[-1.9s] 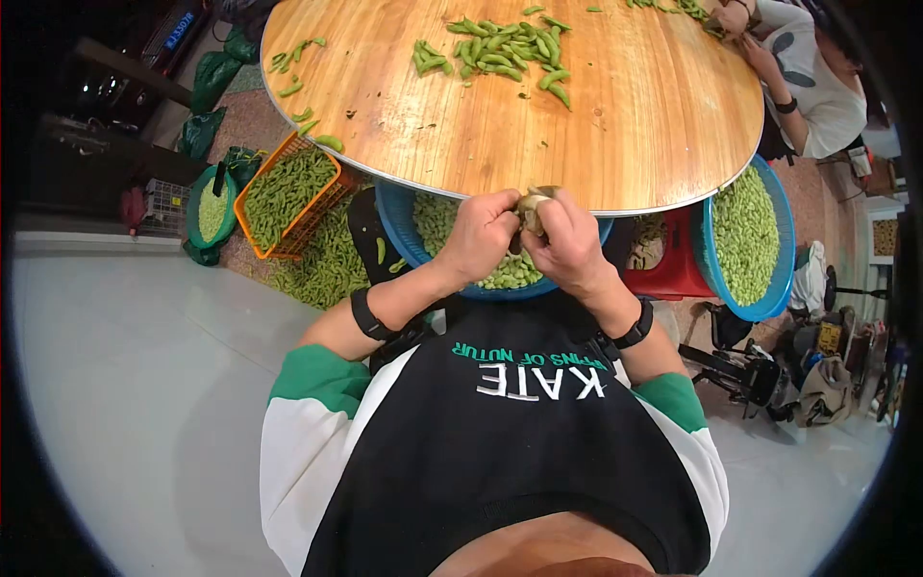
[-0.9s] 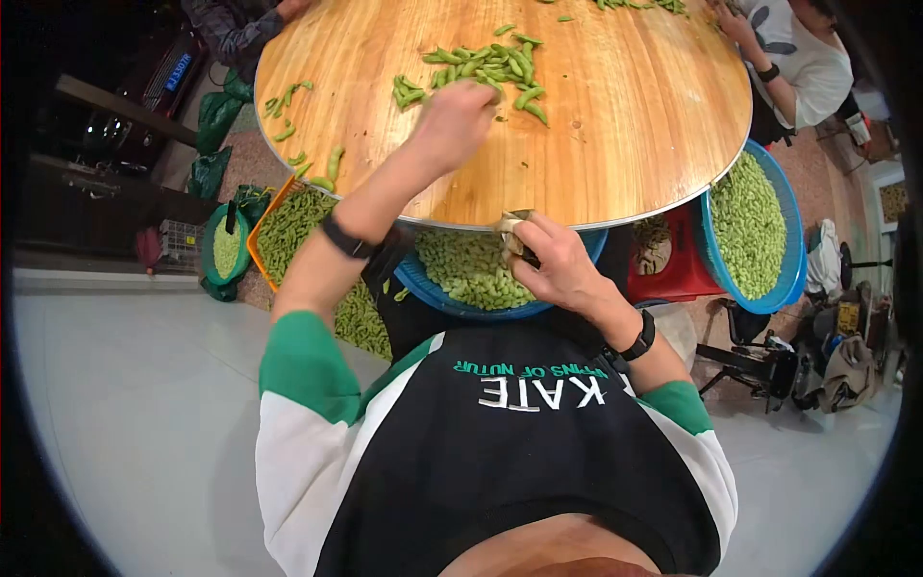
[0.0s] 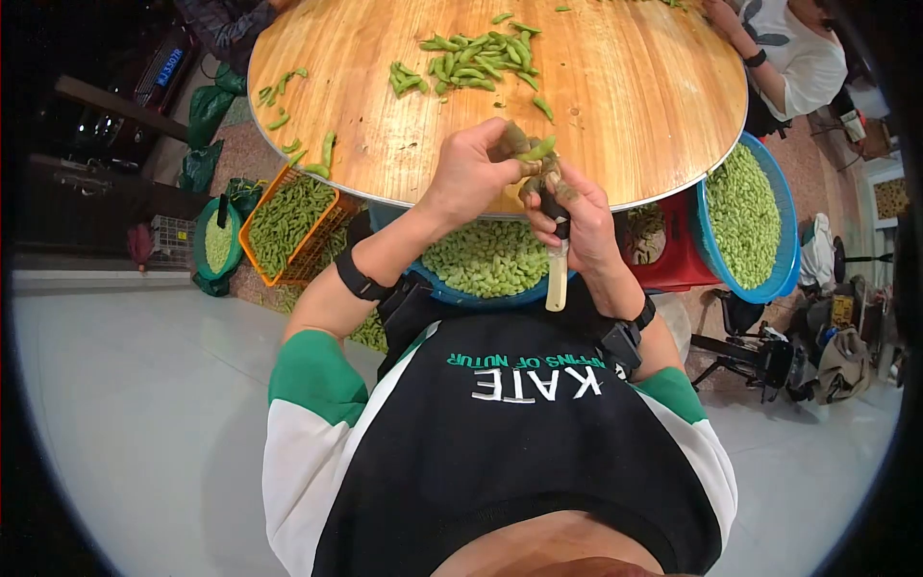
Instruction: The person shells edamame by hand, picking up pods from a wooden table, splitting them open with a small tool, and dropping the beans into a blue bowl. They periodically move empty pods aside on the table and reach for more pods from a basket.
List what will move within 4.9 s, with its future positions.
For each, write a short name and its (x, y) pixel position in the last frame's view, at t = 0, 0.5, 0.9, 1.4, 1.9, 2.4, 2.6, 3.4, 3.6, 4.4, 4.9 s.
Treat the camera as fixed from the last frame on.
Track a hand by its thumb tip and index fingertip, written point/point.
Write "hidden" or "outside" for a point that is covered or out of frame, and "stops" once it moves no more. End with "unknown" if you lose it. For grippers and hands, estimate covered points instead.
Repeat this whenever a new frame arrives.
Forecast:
small knife with cream handle: (558, 252) (558, 258) (559, 266) (554, 271) (555, 236) (542, 214) (544, 216) (545, 211) (559, 235) (558, 224) (553, 258)
green edamame pod: (535, 151) (533, 160) (536, 168) (523, 168) (521, 178) (513, 220) (511, 220) hidden hidden hidden hidden
green edamame pod: hidden hidden hidden hidden hidden hidden hidden hidden hidden (524, 115) (532, 156)
left hand: (536, 164)/(534, 150) (522, 171)/(522, 158) (517, 175)/(515, 170) (512, 182)/(510, 169) (502, 195)/(499, 194) (498, 229)/(496, 223) (499, 238)/(490, 229) (445, 114)/(438, 113) (493, 57)/(495, 53) (507, 120)/(512, 124) (518, 158)/(521, 164)
right hand: (556, 176)/(533, 162) (552, 184)/(529, 170) (562, 186)/(544, 190) (551, 187)/(536, 189) (527, 193)/(535, 163) (529, 217)/(530, 198) (528, 214)/(528, 199) (519, 215)/(517, 187) (540, 189)/(524, 171) (556, 153)/(542, 126) (554, 180)/(528, 160)

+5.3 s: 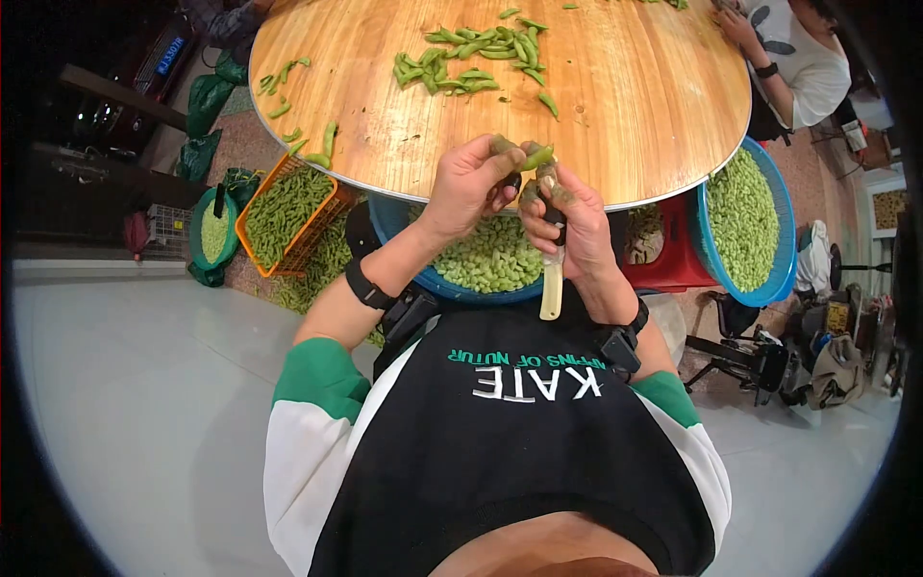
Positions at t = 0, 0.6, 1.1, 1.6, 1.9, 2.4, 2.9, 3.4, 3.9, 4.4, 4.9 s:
small knife with cream handle: (554, 260) (555, 269) (549, 253) (550, 195) (529, 224) (533, 222) (533, 224) (562, 227) (552, 245) (552, 248) (561, 261)
green edamame pod: (535, 159) (519, 170) (522, 173) (523, 203) (500, 214) (495, 224) hidden hidden hidden hidden hidden
green edamame pod: hidden hidden hidden hidden hidden hidden hidden (477, 62) (526, 141) (529, 148) (529, 159)
left hand: (517, 153)/(523, 161) (502, 182)/(505, 166) (508, 184)/(514, 193) (508, 222)/(501, 218) (490, 222)/(497, 210) (487, 239)/(484, 218) (462, 58)/(461, 54) (482, 65)/(482, 62) (513, 144)/(512, 157) (507, 148)/(508, 152) (519, 171)/(520, 169)
right hand: (552, 181)/(534, 171) (547, 186)/(529, 181) (535, 190)/(520, 181) (533, 192)/(538, 168) (512, 216)/(515, 197) (514, 218)/(515, 203) (511, 230)/(506, 217) (559, 160)/(538, 136) (546, 168)/(523, 154) (545, 177)/(521, 150) (552, 180)/(529, 172)

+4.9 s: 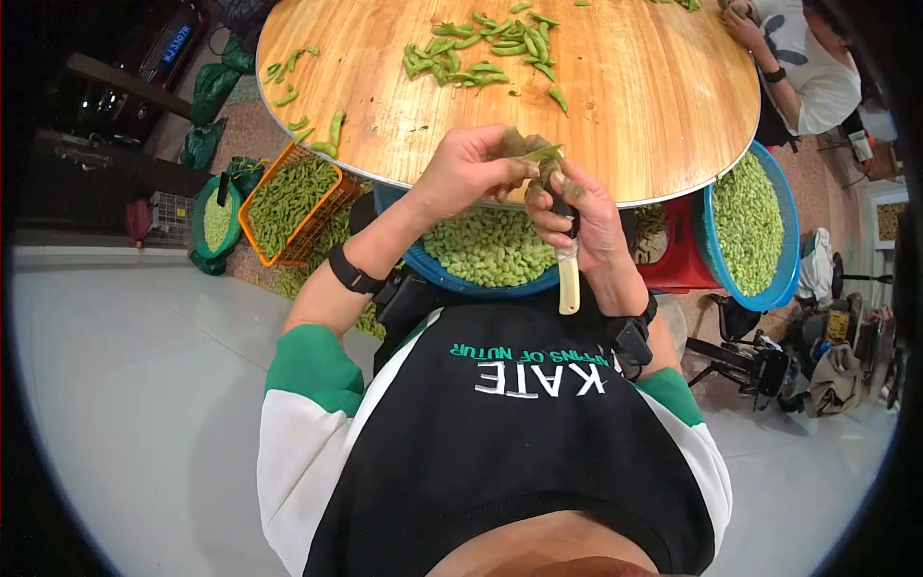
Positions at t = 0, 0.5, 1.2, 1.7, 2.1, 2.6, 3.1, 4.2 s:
small knife with cream handle: (568, 257) (573, 264) (551, 257) (556, 246) (557, 248) (561, 266) stops
green edamame pod: (539, 153) (539, 164) (533, 157) (532, 179) (533, 190) (525, 198) (500, 212) (507, 230)
left hand: (529, 164)/(530, 162) (520, 177)/(536, 172) (516, 152)/(521, 153) (520, 191)/(523, 176) (518, 211)/(525, 196) (503, 224)/(522, 217) (503, 206)/(514, 186) (508, 219)/(512, 183)
right hand: (562, 174)/(539, 166) (563, 183)/(550, 184) (544, 186)/(529, 177) (541, 189)/(535, 177) (540, 192)/(532, 190) (534, 209)/(523, 207) (545, 209)/(530, 190) (545, 223)/(516, 218)

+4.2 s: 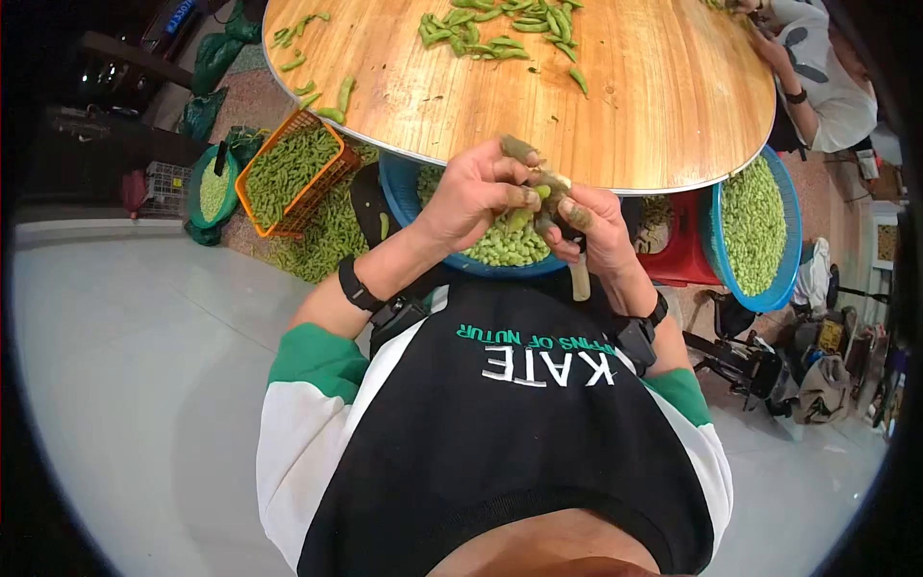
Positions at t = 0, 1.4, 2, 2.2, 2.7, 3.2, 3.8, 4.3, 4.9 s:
small knife with cream handle: (577, 257) (566, 244) (551, 212) (547, 221) (582, 239) (586, 208) (577, 217) (585, 232) (576, 237)
green edamame pod: (525, 208) (535, 186) (501, 200) hidden hidden hidden hidden hidden hidden
green edamame pod: hidden hidden hidden hidden hidden (560, 97) (549, 116) (557, 128) (551, 139)
left hand: (527, 196)/(532, 159) (526, 187)/(528, 181) (487, 202)/(494, 186) (394, 208)/(385, 204) (499, 36)/(505, 27) (546, 97)/(552, 100) (534, 112)/(539, 117) (540, 134)/(544, 126) (538, 126)/(540, 142)
right hand: (565, 204)/(535, 197) (547, 184)/(542, 177) (538, 222)/(537, 199) (540, 224)/(536, 207) (566, 198)/(550, 172) (595, 128)/(572, 105) (571, 144)/(553, 138) (585, 147)/(568, 144) (572, 161)/(556, 156)

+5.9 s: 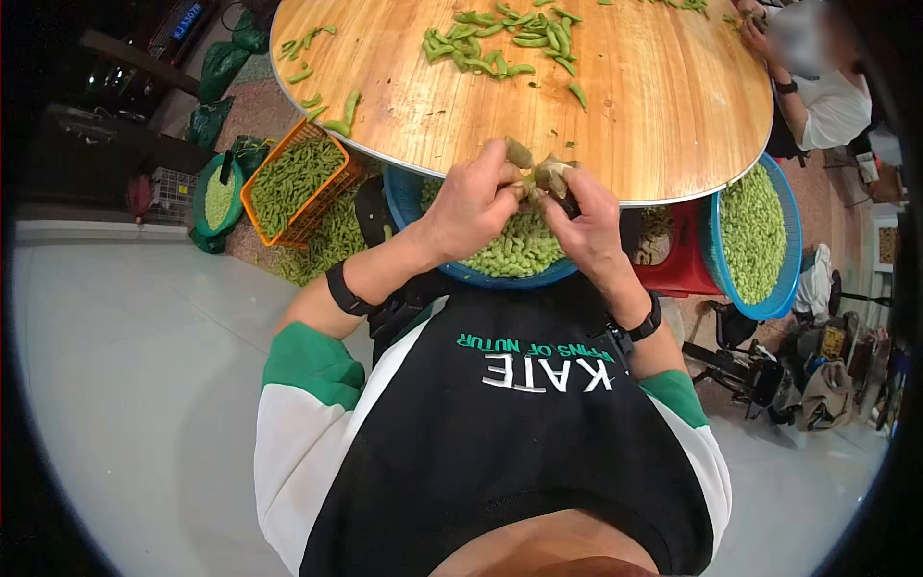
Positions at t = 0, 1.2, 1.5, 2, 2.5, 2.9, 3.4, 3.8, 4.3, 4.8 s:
small knife with cream handle: (567, 205) (587, 247) (594, 220) (581, 230) (580, 237) (568, 233) (572, 233) (573, 237) (566, 245) (562, 245)
green edamame pod: hidden hidden (574, 110) (563, 133) (558, 139) (553, 138) (551, 141) (553, 148) (548, 151) (551, 142)
left hand: (515, 186)/(517, 162) (531, 47)/(528, 39) (565, 110)/(567, 117) (552, 135)/(553, 143) (542, 129)/(546, 135) (535, 137)/(542, 140) (541, 154)/(543, 155) (540, 155)/(545, 154) (535, 160)/(543, 143) (534, 160)/(534, 144)
right hand: (541, 196)/(547, 179) (577, 199)/(564, 168) (602, 152)/(585, 124) (579, 162)/(557, 140) (580, 160)/(559, 144) (561, 166)/(546, 146) (565, 167)/(542, 161) stops

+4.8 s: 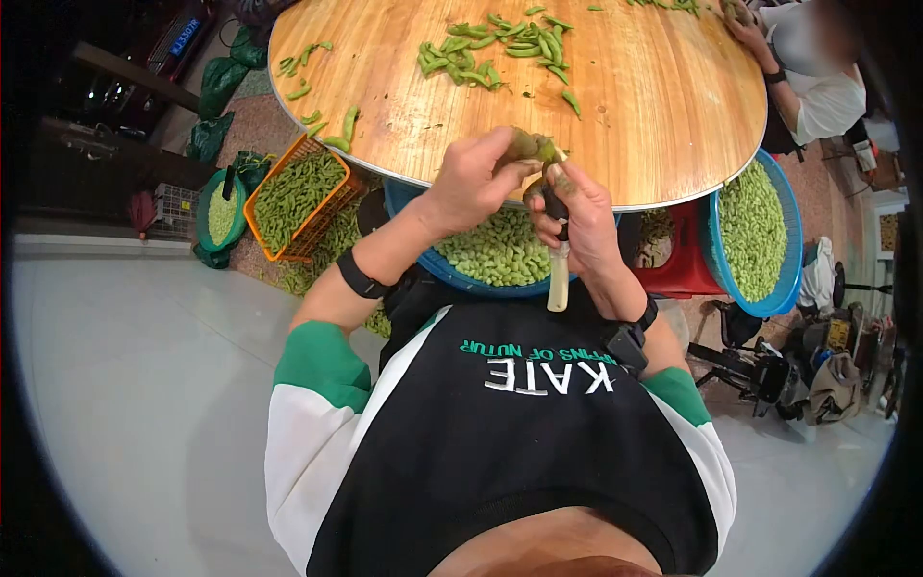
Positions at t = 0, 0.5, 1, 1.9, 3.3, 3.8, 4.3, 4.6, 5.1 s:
small knife with cream handle: (560, 252) (568, 234) (581, 184) (561, 238) (553, 260) (553, 260) (553, 219) (600, 217) (601, 227)
green edamame pod: (545, 151) (553, 158) (545, 169) (530, 198) (518, 192) (527, 195) (391, 269) hidden hidden
left hand: (529, 170)/(528, 155) (537, 166)/(540, 160) (530, 172)/(517, 174) (526, 212)/(533, 196) (509, 196)/(508, 199) (514, 198)/(516, 198) (380, 265)/(373, 257) (505, 98)/(505, 96) (516, 59)/(510, 50)
right hand: (557, 172)/(539, 171) (565, 162)/(559, 157) (550, 174)/(563, 149) (538, 205)/(541, 196) (537, 208)/(521, 213) (530, 220)/(522, 195) (550, 225)/(542, 197) (577, 186)/(573, 164) (596, 172)/(582, 148)

